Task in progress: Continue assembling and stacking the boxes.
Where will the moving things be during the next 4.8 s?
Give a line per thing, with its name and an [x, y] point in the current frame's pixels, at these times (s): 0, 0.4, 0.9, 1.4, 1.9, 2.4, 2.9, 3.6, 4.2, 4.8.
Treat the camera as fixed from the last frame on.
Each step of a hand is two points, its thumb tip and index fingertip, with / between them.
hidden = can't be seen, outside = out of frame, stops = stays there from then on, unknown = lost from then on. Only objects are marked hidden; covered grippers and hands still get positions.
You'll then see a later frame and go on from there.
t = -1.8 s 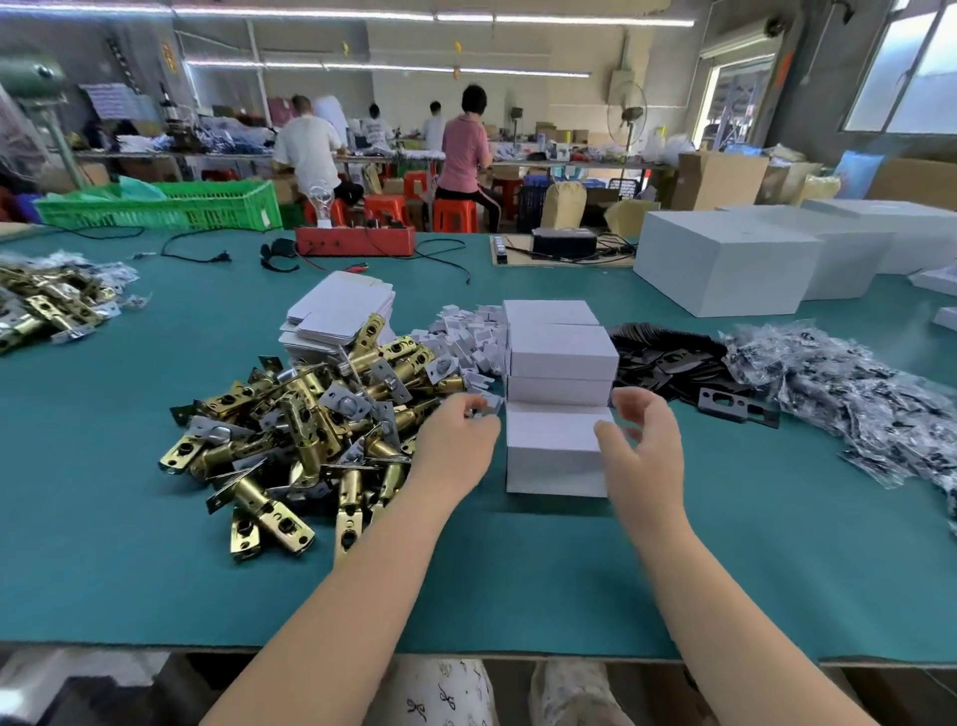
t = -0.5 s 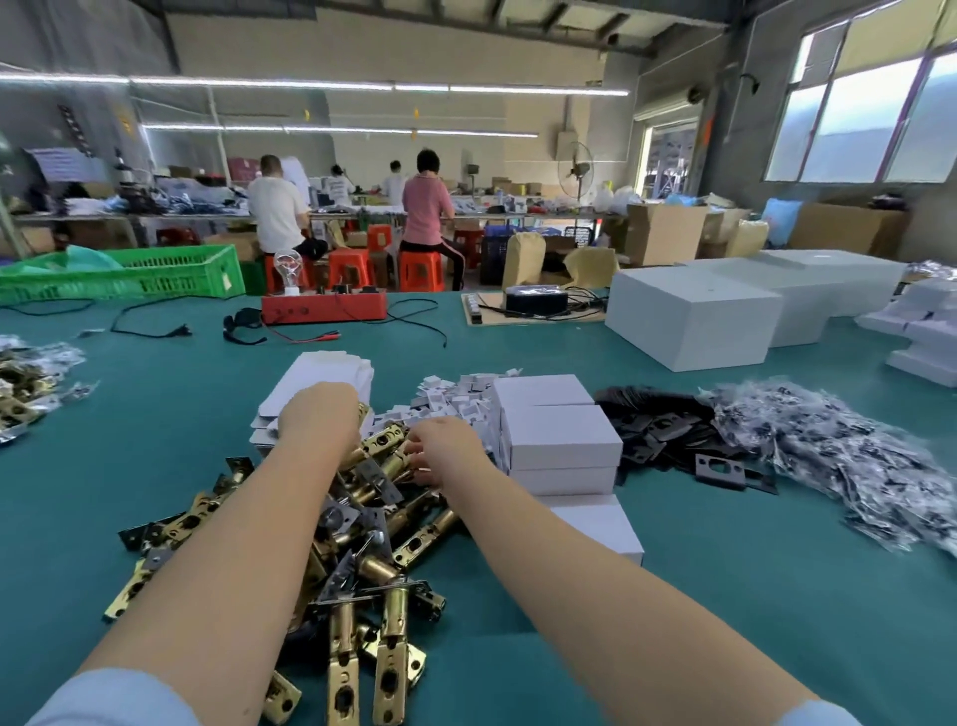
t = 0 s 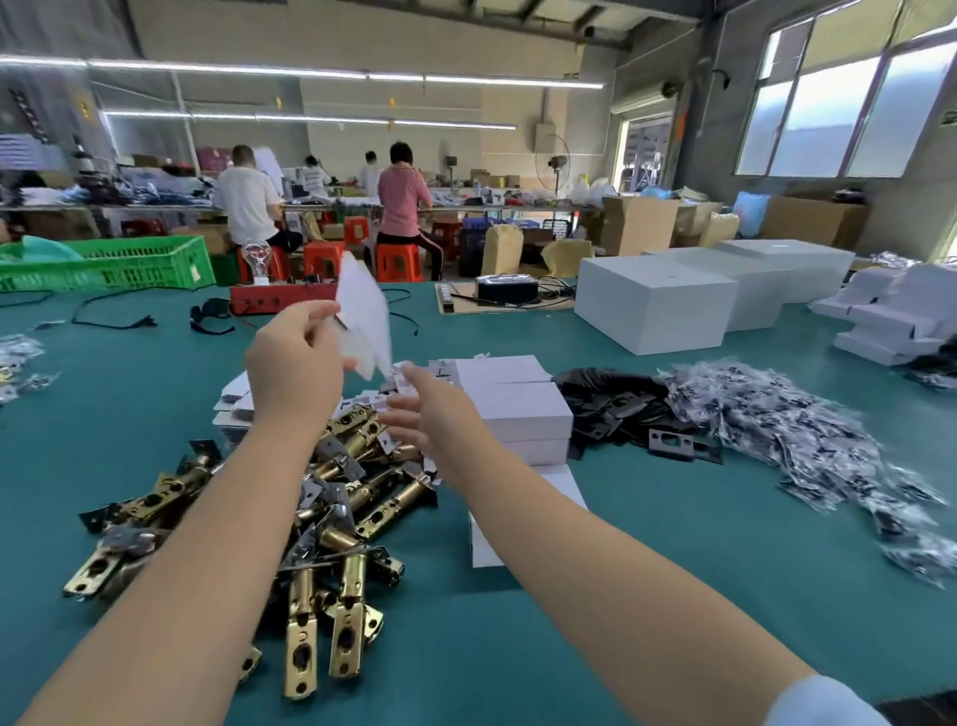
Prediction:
small white cardboard box: [362, 317] [484, 373] [511, 399] [540, 419] [538, 407] [554, 417] [548, 425] [553, 439] [556, 433] [522, 469]
left hand: [314, 319]/[338, 304] [427, 432]/[449, 395] [498, 472]/[485, 448] [524, 480]/[528, 465] [513, 455]/[526, 436] [532, 499]/[549, 478] [534, 469]/[514, 471] [554, 454]/[529, 504] [533, 461]/[554, 465] [490, 422]/[503, 463]
right hand: [397, 372]/[390, 391] [515, 406]/[505, 394] [512, 455]/[532, 411] [552, 436]/[544, 411] [597, 405]/[537, 409] [582, 410]/[532, 410] [571, 439]/[562, 415] [563, 430]/[595, 390] [598, 408]/[555, 421] [538, 432]/[535, 449]

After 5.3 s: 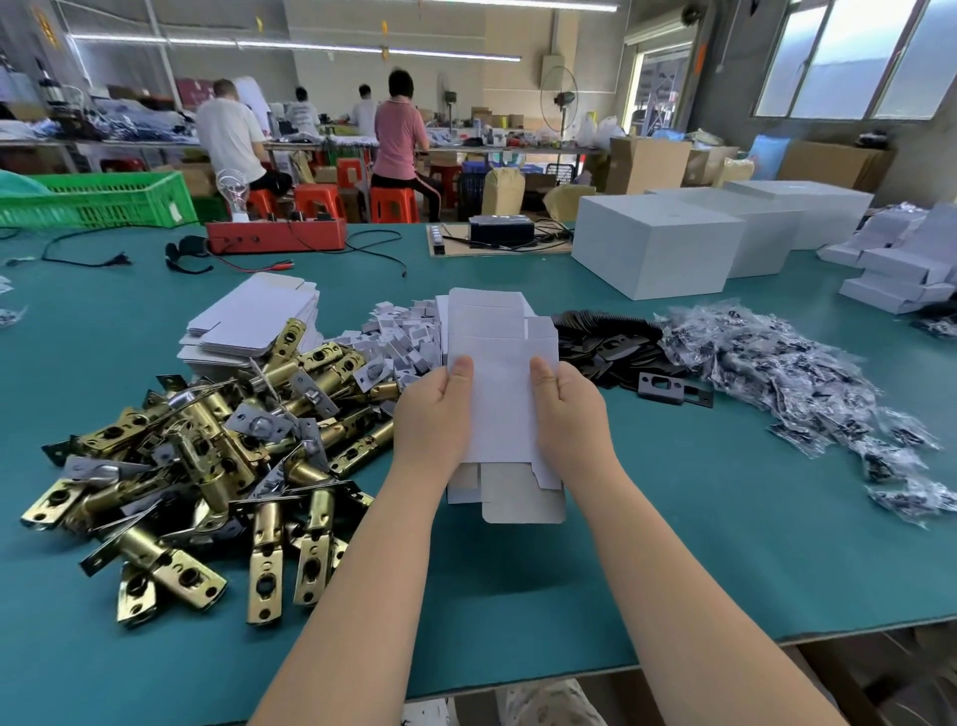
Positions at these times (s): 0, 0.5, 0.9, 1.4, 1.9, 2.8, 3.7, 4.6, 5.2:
small white cardboard box: [501, 401] [482, 417] [513, 388] [503, 418] [523, 424] [499, 474] [503, 458] [499, 483] [504, 482]
left hand: [459, 352]/[455, 404] [429, 345]/[447, 397] [459, 356]/[504, 375] [479, 402]/[472, 341] [505, 369]/[517, 344] [491, 389]/[499, 380] [476, 380]/[497, 383] [482, 387]/[484, 362] [471, 375]/[439, 353]
right hand: [537, 357]/[547, 398] [516, 361]/[547, 411] [555, 347]/[556, 372] [518, 389]/[523, 331] [540, 357]/[532, 371] [549, 397]/[537, 396] [529, 399]/[551, 347] [528, 403]/[508, 386] [518, 404]/[514, 388]

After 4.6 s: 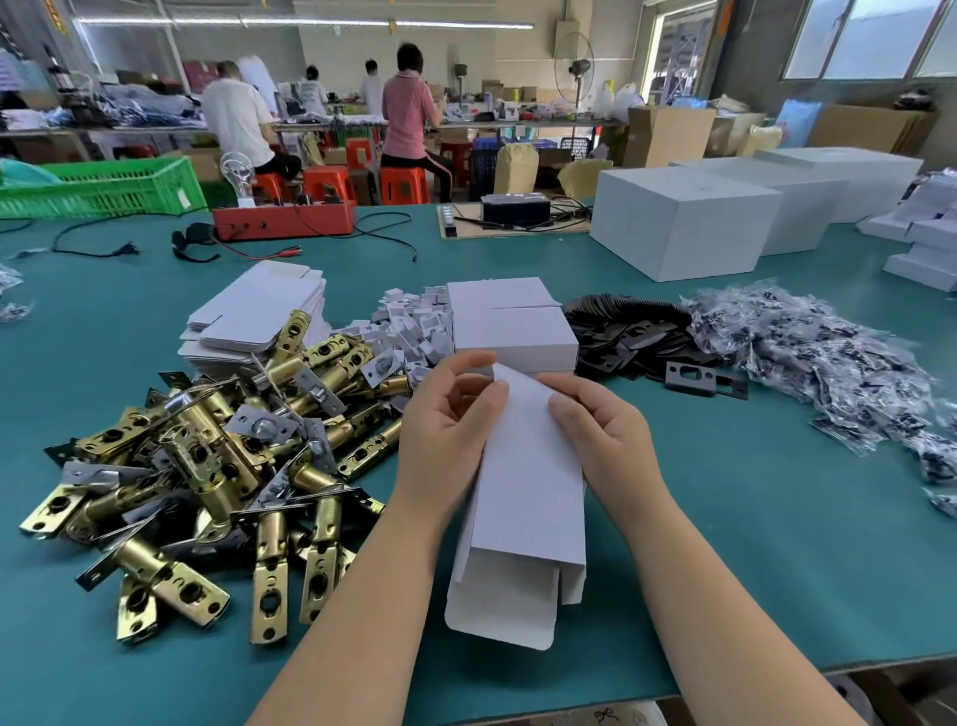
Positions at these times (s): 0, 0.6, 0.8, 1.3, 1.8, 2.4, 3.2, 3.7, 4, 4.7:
small white cardboard box: [523, 491] [530, 491] [591, 460] [607, 369] [582, 356] [580, 360] [568, 376] [565, 379] [547, 386] [534, 345]
left hand: [503, 385]/[505, 359] [491, 372]/[455, 348] [497, 394]/[503, 341] [516, 382]/[514, 357] [495, 373]/[496, 318] [496, 358]/[489, 340] [461, 348]/[472, 308] [447, 346]/[475, 303] [442, 351]/[475, 318] [459, 360]/[463, 338]
right hand: [554, 402]/[531, 382] [544, 404]/[538, 385] [578, 377]/[560, 382] [559, 435]/[550, 427] [600, 359]/[600, 357] [579, 381]/[620, 347] [583, 387]/[560, 380] [572, 388]/[545, 408] [541, 413]/[536, 431] [589, 384]/[600, 342]

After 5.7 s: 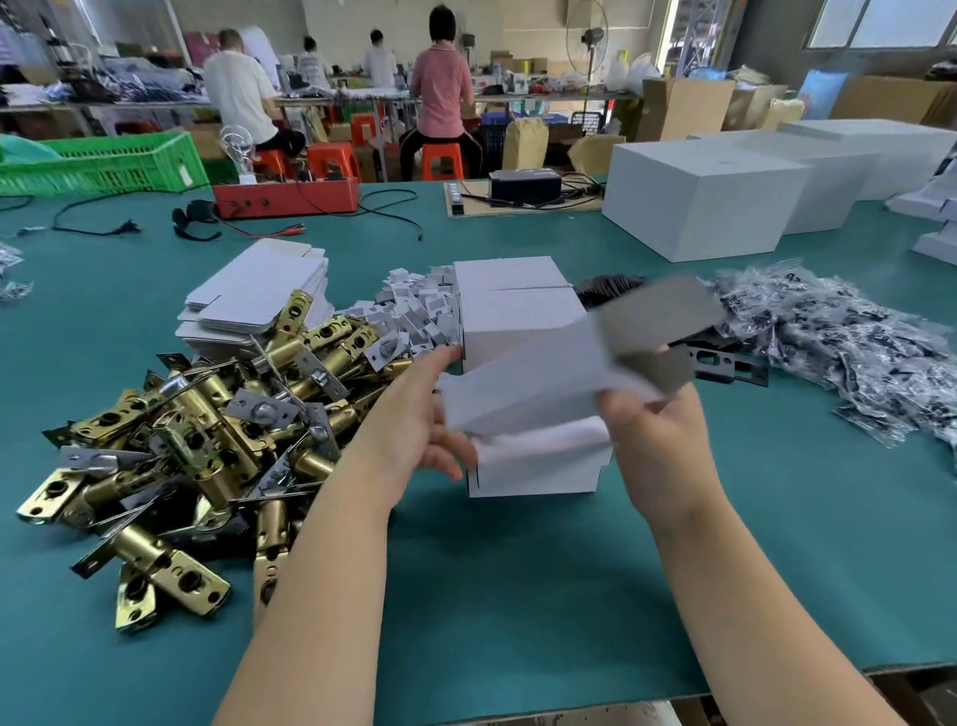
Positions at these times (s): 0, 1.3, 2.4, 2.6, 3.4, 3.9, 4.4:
small white cardboard box: [568, 371] [528, 463] [529, 496] [529, 496] [528, 475] [540, 494] [517, 487]
brass door latch: [322, 543] [322, 543] [322, 543] [322, 543] [415, 453] [590, 419] [554, 409]
left hand: [461, 352]/[487, 360] [504, 382]/[515, 325] [575, 474]/[519, 443] [558, 466]/[534, 422] [394, 382]/[401, 370] [524, 351]/[525, 353] [534, 477]/[500, 385]
right hand: [582, 402]/[578, 343] [583, 395]/[554, 390] [570, 435]/[549, 418] [550, 443]/[551, 408] [552, 434]/[559, 392] [573, 418]/[587, 377] [539, 431]/[527, 418]

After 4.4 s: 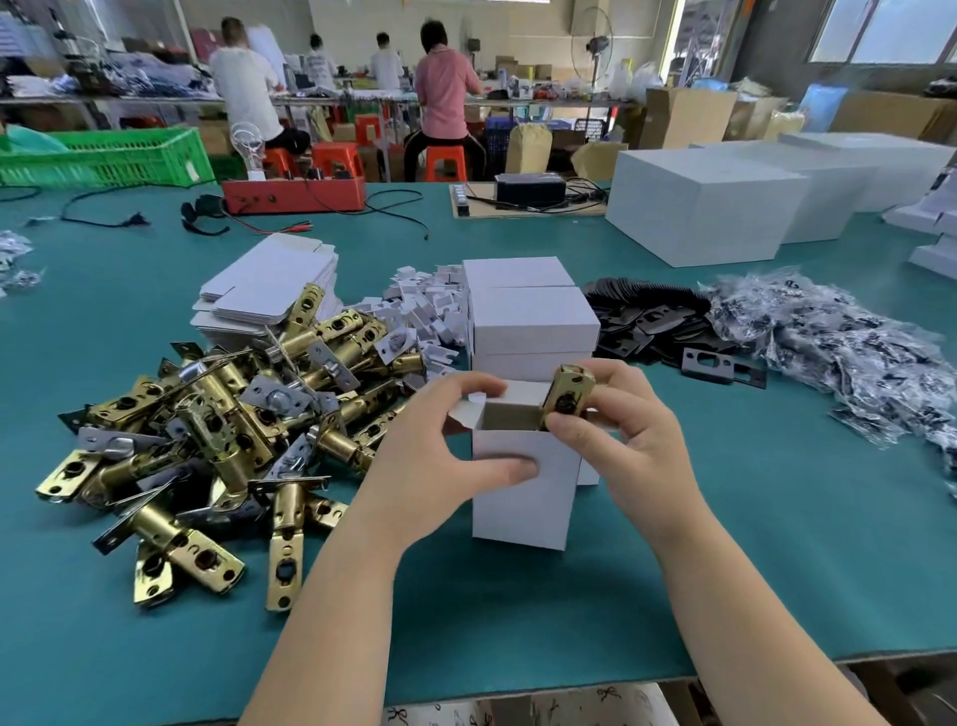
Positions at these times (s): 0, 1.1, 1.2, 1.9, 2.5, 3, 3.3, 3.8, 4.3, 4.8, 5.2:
left hand: [541, 466]/[510, 379] [368, 347]/[381, 340] [364, 345]/[378, 342] [380, 354]/[397, 349] [450, 353]/[446, 325] [440, 367]/[443, 362] [451, 388]/[461, 386] [454, 377]/[451, 365] [439, 370]/[452, 357] [443, 307]/[436, 323] [513, 311]/[517, 285]
right hand: [547, 422]/[535, 410] [548, 463]/[570, 417] [548, 464]/[570, 419] [548, 454]/[567, 413] [545, 455]/[570, 414] [545, 452]/[570, 412] [544, 452]/[569, 414] [550, 449]/[565, 415] [551, 450]/[568, 416] [547, 446]/[568, 412] [550, 443]/[563, 395]

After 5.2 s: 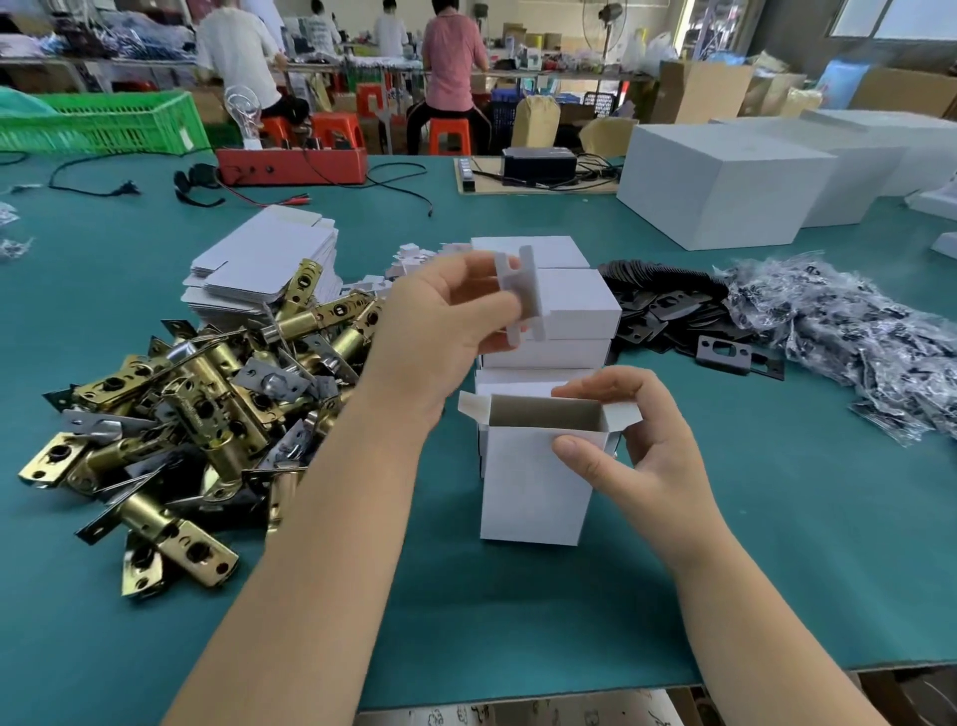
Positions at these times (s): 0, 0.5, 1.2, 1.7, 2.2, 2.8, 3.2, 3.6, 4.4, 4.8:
small white plastic insert: [522, 296] [569, 366] [592, 405] [583, 419] [574, 422] hidden hidden hidden hidden hidden
black metal strike plate: hidden hidden hidden hidden hidden hidden hidden [634, 333] [650, 362] [645, 355]
left hand: [526, 294]/[532, 266] [555, 372]/[574, 321] [578, 452]/[616, 411] [531, 475]/[607, 426] [525, 473]/[609, 413] [536, 480]/[582, 398] [546, 474]/[603, 393] stops
right hand: [564, 437]/[579, 386] [570, 374]/[561, 314] [603, 370]/[582, 350] [595, 378]/[587, 380] [588, 397]/[584, 393] [546, 434]/[547, 475] [655, 340]/[643, 317] [632, 337]/[640, 319] [662, 356]/[682, 324] [642, 343]/[646, 350]

